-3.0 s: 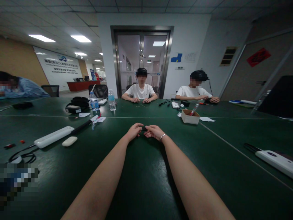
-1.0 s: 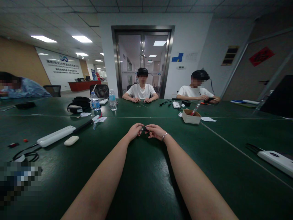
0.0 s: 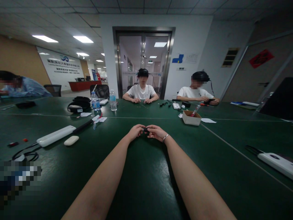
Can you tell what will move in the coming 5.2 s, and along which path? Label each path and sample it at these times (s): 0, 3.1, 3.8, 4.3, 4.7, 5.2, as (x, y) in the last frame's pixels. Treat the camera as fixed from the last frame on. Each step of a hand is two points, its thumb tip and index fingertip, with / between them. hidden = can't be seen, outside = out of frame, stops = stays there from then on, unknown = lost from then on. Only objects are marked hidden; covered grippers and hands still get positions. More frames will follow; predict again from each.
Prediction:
right hand: (147, 130)/(147, 128) (143, 133)/(142, 131) (142, 134)/(142, 131) (143, 134)/(143, 131) (146, 131)/(145, 127) (147, 130)/(145, 128)

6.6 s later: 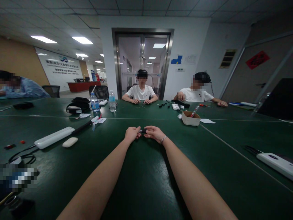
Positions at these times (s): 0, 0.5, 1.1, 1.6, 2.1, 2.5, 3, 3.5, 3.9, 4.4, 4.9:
right hand: (145, 132)/(145, 129) (145, 132)/(145, 128) (144, 131)/(145, 127) (145, 131)/(145, 128) (145, 129)/(145, 130) (148, 126)/(147, 129) (146, 129)/(146, 127) stops

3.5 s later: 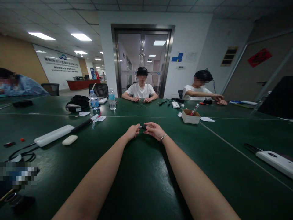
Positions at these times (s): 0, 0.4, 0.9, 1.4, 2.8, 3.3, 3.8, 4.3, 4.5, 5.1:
left hand: (140, 124)/(138, 131) (140, 125)/(139, 131) (141, 125)/(140, 130) (142, 126)/(141, 126) stops

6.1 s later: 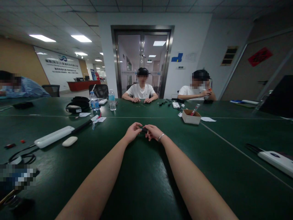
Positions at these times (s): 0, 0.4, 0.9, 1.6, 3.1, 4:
left hand: (141, 130)/(142, 126) (141, 130)/(141, 127) (140, 129)/(141, 126) (140, 129)/(140, 126) (139, 126)/(139, 130) (138, 125)/(137, 133)
right hand: (144, 127)/(144, 126) (146, 122)/(144, 127) (145, 124)/(145, 126) (144, 132)/(146, 122) (143, 135)/(143, 130) (140, 135)/(142, 131)

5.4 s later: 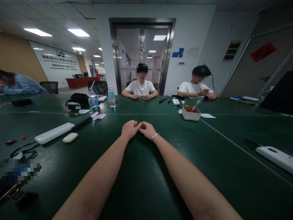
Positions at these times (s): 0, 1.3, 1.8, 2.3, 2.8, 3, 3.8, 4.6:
left hand: (141, 124)/(136, 129) (89, 153)/(89, 153) (145, 124)/(144, 125) (145, 126)/(144, 126) (141, 122)/(141, 122) (141, 123)/(141, 122) (139, 122)/(139, 123) (138, 121)/(138, 125)

